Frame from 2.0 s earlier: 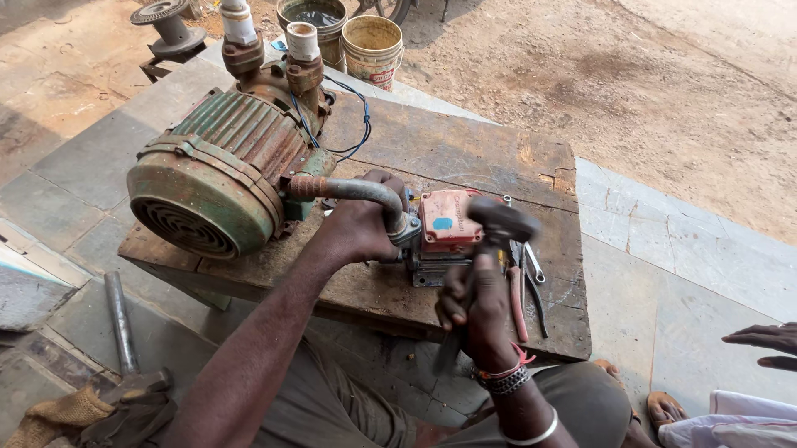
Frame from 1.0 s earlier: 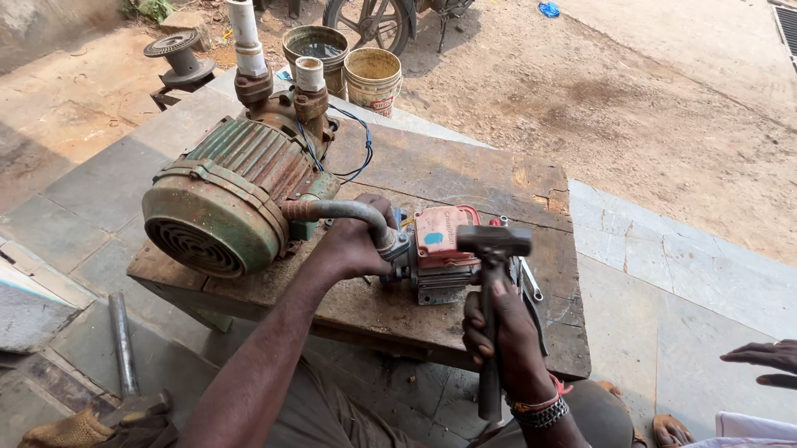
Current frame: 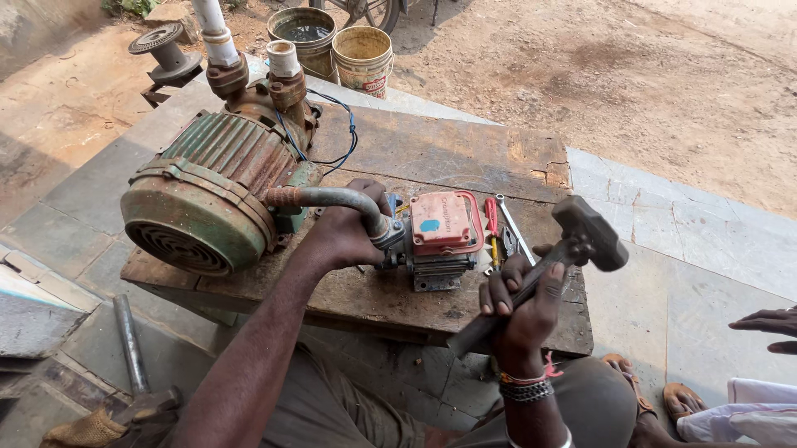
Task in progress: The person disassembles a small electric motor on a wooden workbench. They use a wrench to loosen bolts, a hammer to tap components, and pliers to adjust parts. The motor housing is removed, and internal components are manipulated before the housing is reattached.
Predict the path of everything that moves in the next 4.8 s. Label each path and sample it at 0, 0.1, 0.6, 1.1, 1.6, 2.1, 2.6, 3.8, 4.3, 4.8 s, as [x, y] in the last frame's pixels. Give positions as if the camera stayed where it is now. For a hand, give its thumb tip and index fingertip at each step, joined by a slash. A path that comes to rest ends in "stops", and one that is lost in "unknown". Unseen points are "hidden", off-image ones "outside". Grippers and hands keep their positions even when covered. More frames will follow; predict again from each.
short-handled steel sledgehammer: [557, 260] [468, 262] [450, 268] [469, 270] [509, 257] [556, 259] [578, 266] [493, 342] [552, 312] [463, 233]
left hand: [385, 259]/[387, 215] [383, 258]/[389, 214] [384, 254]/[377, 218] [382, 259]/[383, 214] [379, 255]/[379, 213] [385, 259]/[389, 216] [394, 260]/[395, 217] [385, 254]/[394, 212] [409, 270]/[398, 225] [408, 257]/[401, 232]
right hand: [544, 259]/[517, 243] [499, 261]/[477, 251] [465, 282]/[446, 272] [474, 268]/[454, 267] [507, 263]/[480, 256] [546, 260]/[521, 250] [581, 256]/[553, 242] [474, 356]/[476, 336] [534, 347]/[535, 313] [456, 271]/[464, 239]

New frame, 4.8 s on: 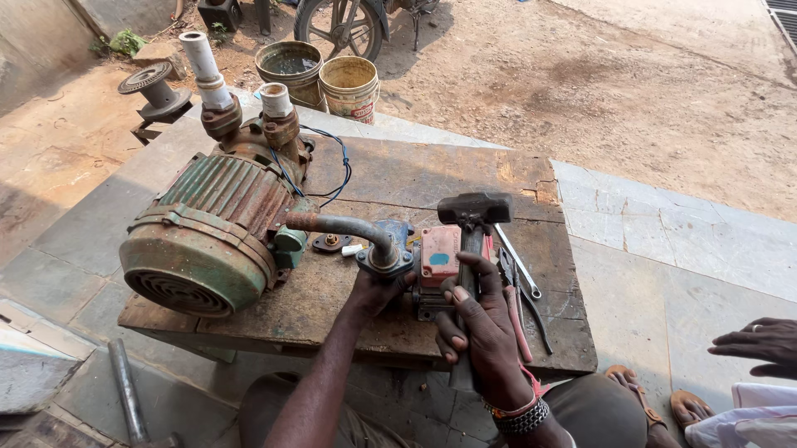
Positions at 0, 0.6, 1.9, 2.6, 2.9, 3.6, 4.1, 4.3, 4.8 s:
short-handled steel sledgehammer: [471, 253] [440, 250] [472, 255] [485, 310] [535, 316] [442, 319] [445, 311] [526, 315] [485, 281]
right hand: [466, 291]/[471, 259] [450, 287]/[444, 287] [478, 298]/[472, 297] [476, 350]/[472, 348] [501, 356]/[497, 351] [452, 383]/[447, 383] [454, 355]/[450, 355] [490, 350]/[486, 346] [462, 323]/[457, 319]

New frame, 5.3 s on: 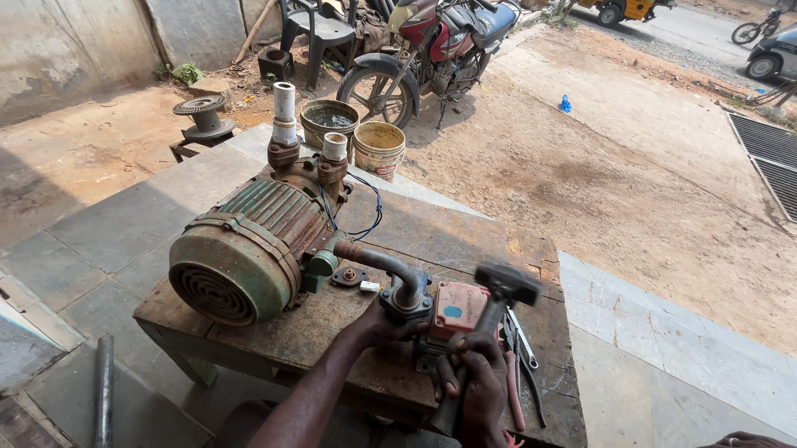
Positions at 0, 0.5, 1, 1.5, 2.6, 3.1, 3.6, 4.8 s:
short-handled steel sledgehammer: [489, 321] [457, 303] [471, 311] [478, 316] [488, 368] [523, 374] [465, 363] [461, 365]
left hand: [427, 328]/[420, 306] [424, 318]/[417, 312] [427, 328]/[423, 307] [425, 333]/[416, 316] [412, 342]/[417, 311] [407, 345]/[419, 314] stops
right hand: [473, 342]/[469, 340] [466, 347]/[462, 349] [469, 347]/[467, 345] [468, 368]/[463, 371] [468, 424]/[458, 424] [483, 413]/[477, 407] [463, 407]/[459, 408] [466, 416]/[459, 417]

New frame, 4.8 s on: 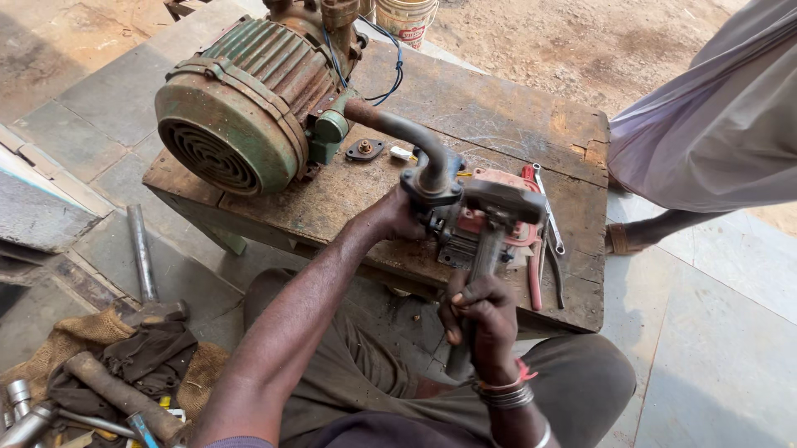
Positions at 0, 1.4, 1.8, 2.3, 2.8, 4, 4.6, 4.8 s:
short-handled steel sledgehammer: [488, 250] [599, 299] [641, 232] [689, 315] [687, 310] [497, 239] [582, 256] [516, 250]
small pump motor with red cover and bent pipe: [462, 210] [479, 211] [479, 211] [479, 211] [479, 211] [458, 194] [466, 202] [457, 204]
left hand: [427, 232]/[439, 201] [423, 234]/[401, 178] [237, 346]/[234, 341] [264, 365]/[251, 352] [255, 364]/[241, 359] [436, 208]/[432, 189] [434, 212]/[428, 191] [434, 211]/[430, 195]
right hand: [489, 301]/[481, 301] [569, 321]/[593, 288] [627, 249]/[623, 253] [698, 211]/[690, 222] [701, 207]/[697, 200] [508, 258]/[499, 231] [585, 258]/[570, 231] [518, 264]/[499, 240]

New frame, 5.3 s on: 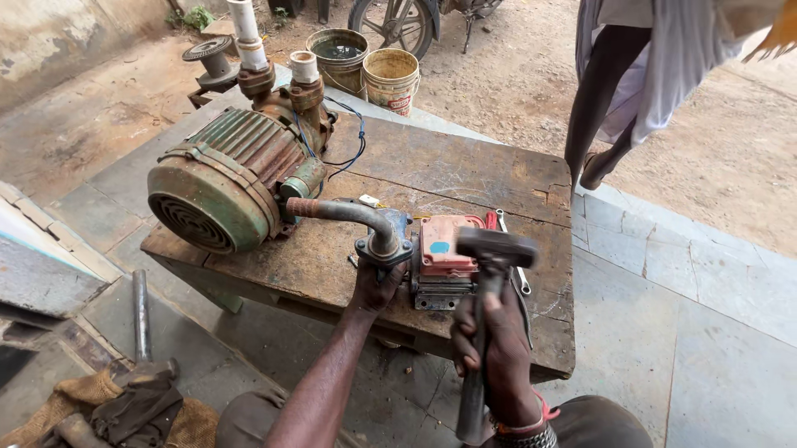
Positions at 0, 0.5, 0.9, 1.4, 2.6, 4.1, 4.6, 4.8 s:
short-handled steel sledgehammer: [489, 292] [499, 303] [451, 292] [521, 351] [501, 245] [443, 230] [450, 225] [514, 208]
left hand: [403, 260]/[404, 244] [406, 263]/[408, 251] [408, 266]/[402, 241] [413, 295]/[397, 240] [412, 294]/[400, 252] stops
right hand: [481, 291]/[470, 263] [482, 290]/[480, 264] [462, 282]/[452, 270] [507, 363]/[512, 318] [474, 275]/[467, 276] [457, 279]/[452, 284] [462, 279]/[456, 284] [477, 261]/[466, 262]

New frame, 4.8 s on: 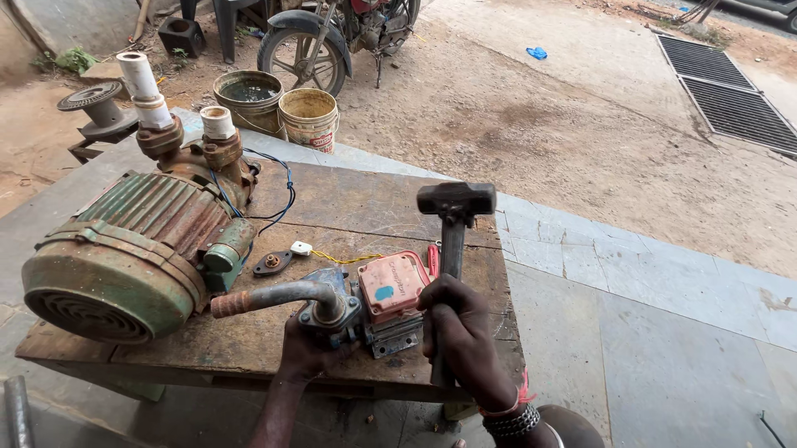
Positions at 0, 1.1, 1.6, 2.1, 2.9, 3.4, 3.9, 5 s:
short-handled steel sledgehammer: [452, 249] [395, 274] [421, 263] [454, 312] [404, 341] [444, 343] [472, 334] [485, 264]
right hand: [425, 308]/[414, 312] [417, 325]/[414, 336] [424, 310]/[415, 317] [452, 368]/[481, 292] [419, 387]/[412, 322] [443, 392]/[449, 320] [447, 384]/[476, 316] [476, 296]/[487, 252]

